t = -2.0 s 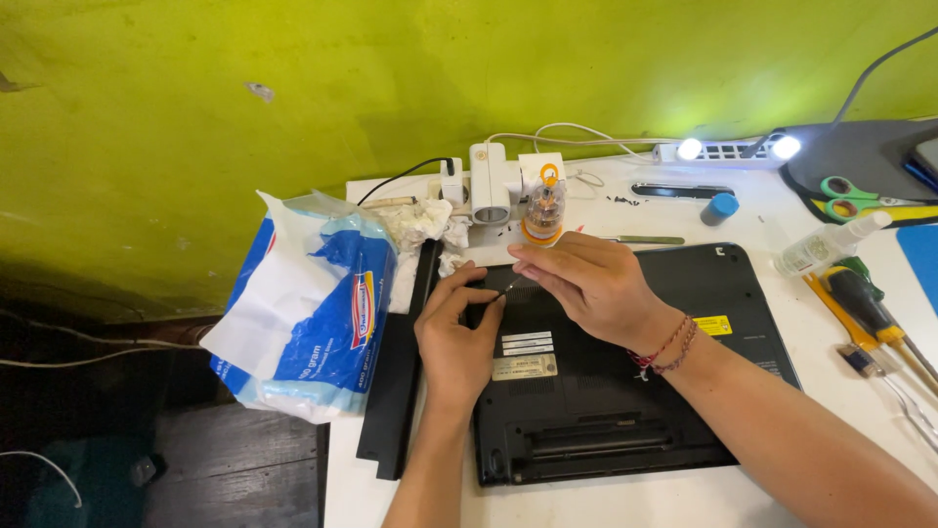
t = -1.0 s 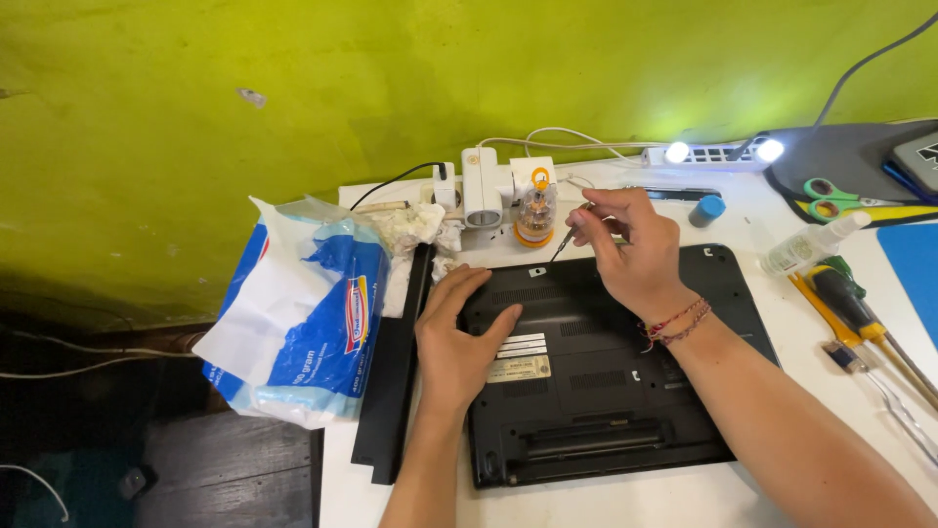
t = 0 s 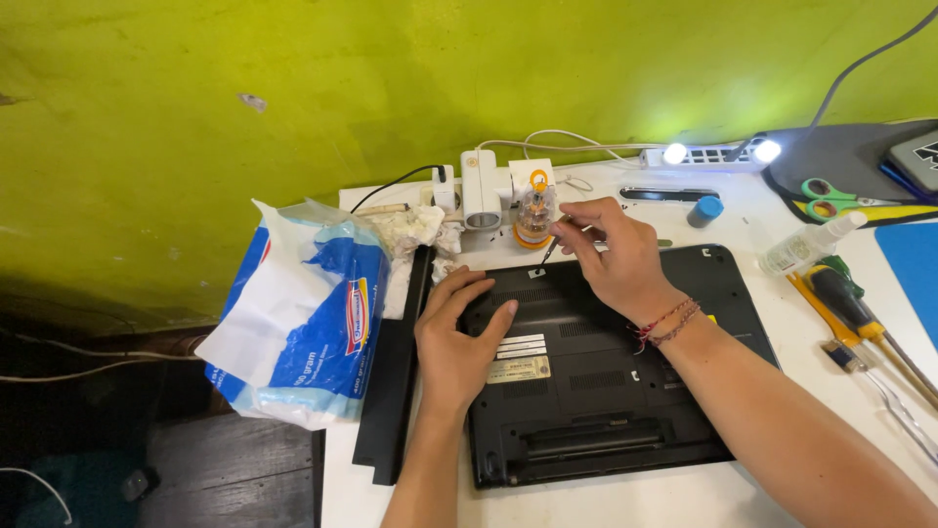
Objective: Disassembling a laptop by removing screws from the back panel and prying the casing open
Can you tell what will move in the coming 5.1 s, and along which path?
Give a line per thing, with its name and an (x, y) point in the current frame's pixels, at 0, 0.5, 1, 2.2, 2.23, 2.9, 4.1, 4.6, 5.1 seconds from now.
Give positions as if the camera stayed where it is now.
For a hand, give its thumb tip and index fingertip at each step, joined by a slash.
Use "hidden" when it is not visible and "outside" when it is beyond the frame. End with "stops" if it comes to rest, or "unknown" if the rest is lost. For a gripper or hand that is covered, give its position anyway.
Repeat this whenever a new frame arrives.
small silver precision screwdriver: (557, 239) (542, 251) stops
right hand: (564, 225)/(566, 209) (541, 240)/(528, 227) (538, 241)/(532, 229) (546, 235)/(542, 229) (545, 235)/(538, 229) (544, 240)/(534, 234) (535, 242)/(526, 235) (540, 243)/(535, 230) (542, 245)/(544, 230)

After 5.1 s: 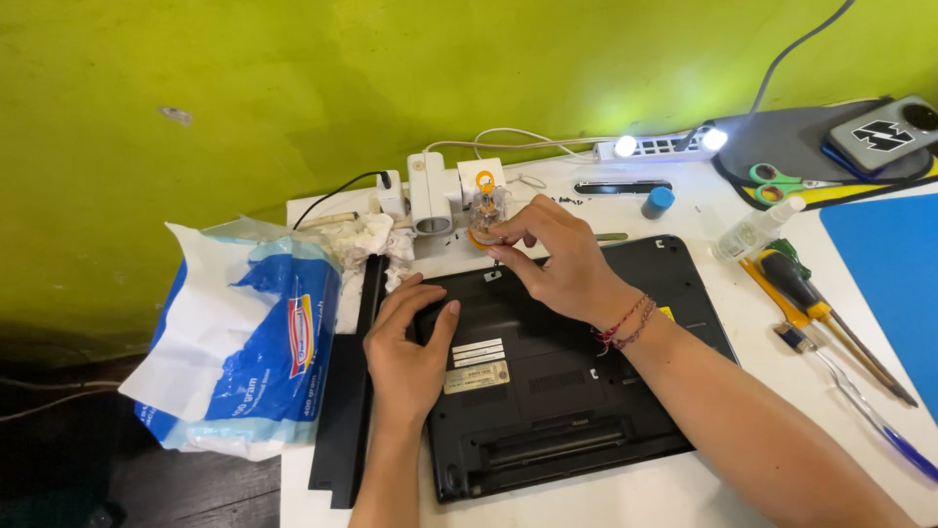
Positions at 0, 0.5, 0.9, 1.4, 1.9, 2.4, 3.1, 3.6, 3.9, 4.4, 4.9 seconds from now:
small silver precision screwdriver: (498, 257) (604, 167) (586, 174) (582, 173) (576, 184) (492, 265) (489, 268) (488, 270) (486, 272) (486, 278) (470, 291)
left hand: (455, 302)/(443, 291) (453, 302)/(443, 293) (452, 301)/(444, 293) (451, 301)/(445, 293) (458, 304)/(445, 290) (478, 316)/(462, 299) (472, 314)/(466, 311) (468, 314)/(464, 307) stops
right hand: (491, 249)/(492, 233) (613, 147)/(631, 131) (590, 158)/(604, 148) (590, 157)/(602, 150) (586, 161)/(599, 149) (495, 242)/(501, 222) (491, 249)/(496, 229) (491, 249)/(494, 229) (489, 251)/(492, 230) (488, 259)/(490, 241) (465, 287)/(461, 272)

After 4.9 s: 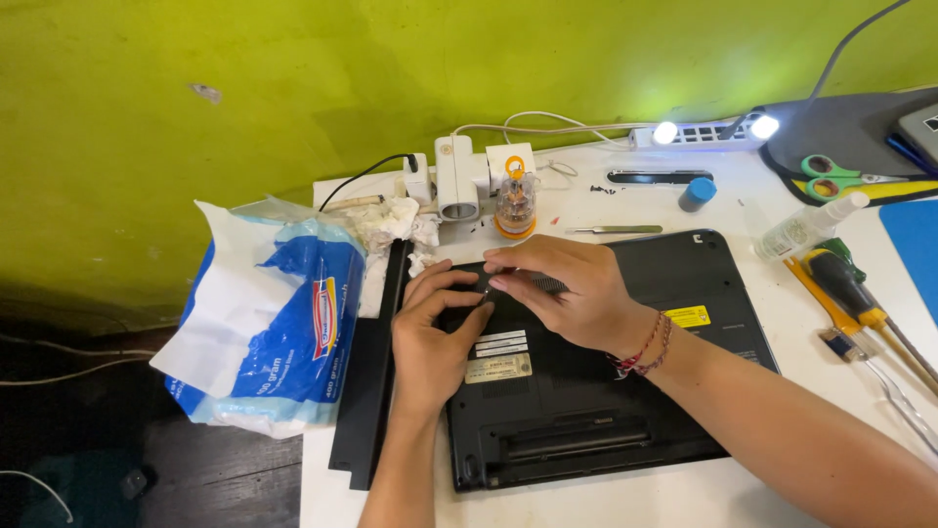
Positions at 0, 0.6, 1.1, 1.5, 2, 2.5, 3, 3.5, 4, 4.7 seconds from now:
small silver precision screwdriver: (497, 280) (478, 284) (475, 286) (460, 292) (419, 297) (429, 291) (434, 287) (427, 291) stops
left hand: (492, 303)/(483, 297) (398, 294)/(436, 265) (410, 288)/(446, 267) (411, 286)/(447, 267) (395, 284)/(431, 260) (393, 283)/(442, 262) stops
right hand: (492, 276)/(489, 260) (487, 272)/(480, 255) (484, 274)/(477, 259) (465, 284)/(453, 277) (421, 285)/(404, 280) (438, 287)/(424, 281) (438, 281)/(426, 275) (434, 288)/(416, 282) (437, 286)/(425, 280) (433, 290)/(412, 284)

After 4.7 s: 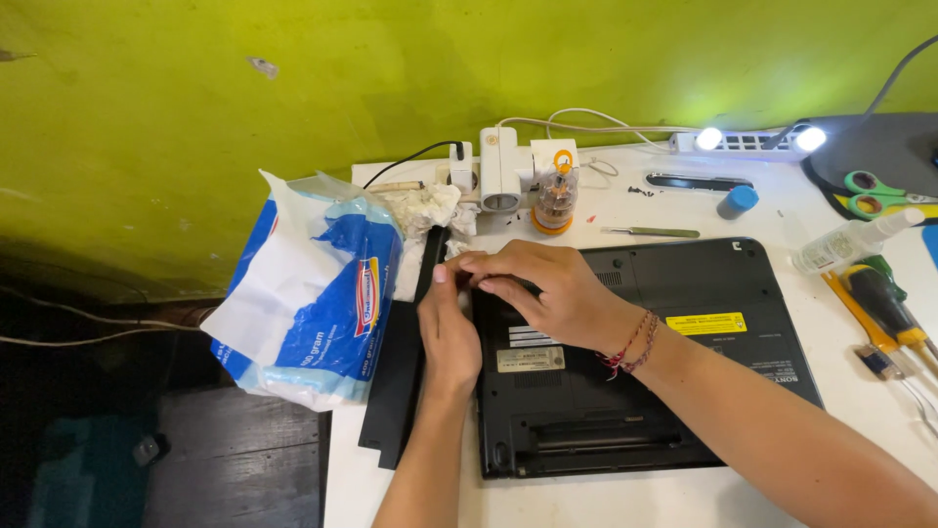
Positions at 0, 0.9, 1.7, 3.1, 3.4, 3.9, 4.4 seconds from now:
small silver precision screwdriver: (472, 279) (476, 281) (478, 280) (695, 168) (692, 169) (747, 177) (721, 292)
left hand: (437, 267)/(483, 252) (437, 267)/(485, 253) (438, 265)/(487, 251) (443, 268)/(492, 258) (443, 268)/(493, 258) (464, 274)/(496, 263) (531, 292)/(533, 291)
right hand: (482, 276)/(462, 268) (483, 286)/(474, 273) (480, 283)/(480, 278) (700, 150)/(718, 146) (702, 151)/(721, 144) (769, 148)/(787, 145) (726, 273)/(735, 266)

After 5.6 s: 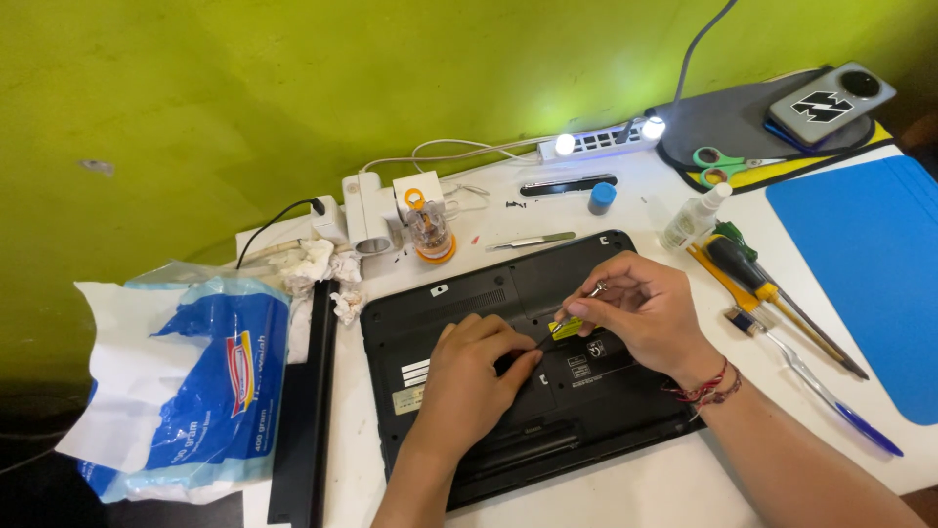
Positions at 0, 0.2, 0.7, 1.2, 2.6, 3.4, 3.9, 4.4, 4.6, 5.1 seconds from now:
small silver precision screwdriver: (573, 312) (573, 313) (574, 316) (573, 315) (572, 316) (567, 299) (542, 309) (530, 315) (532, 307) (534, 308)
left hand: (539, 355)/(534, 351) (543, 361)/(535, 351) (539, 354)/(536, 352) (536, 354)/(536, 350) (551, 367)/(534, 349) stops
right hand: (572, 309)/(584, 297) (573, 309)/(582, 298) (572, 312)/(585, 301) (573, 310)/(586, 300) (573, 309)/(586, 298) (570, 292)/(580, 277) (544, 314)/(542, 288) (542, 312)/(517, 293) (542, 305)/(521, 275) (538, 302)/(526, 278)

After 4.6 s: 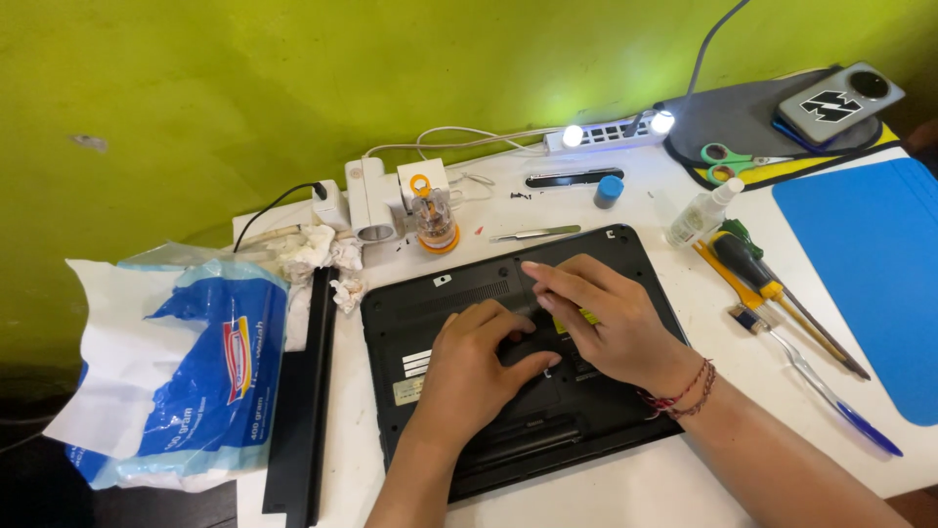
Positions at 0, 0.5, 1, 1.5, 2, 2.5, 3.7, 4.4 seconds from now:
small silver precision screwdriver: (539, 298) (540, 299) (540, 300) (536, 301) (534, 304) (534, 306) (548, 302) (563, 303)
left hand: (555, 360)/(530, 335) (557, 359)/(532, 333) (548, 355)/(529, 327) (547, 355)/(530, 324) (547, 355)/(530, 324) (547, 355)/(530, 324) (548, 355)/(529, 323) (541, 341)/(528, 314)
right hand: (549, 297)/(529, 264) (545, 293)/(533, 268) (542, 294)/(533, 271) (543, 301)/(525, 276) (541, 303)/(525, 284) (544, 307)/(525, 287) (552, 295)/(549, 280) (573, 292)/(579, 278)

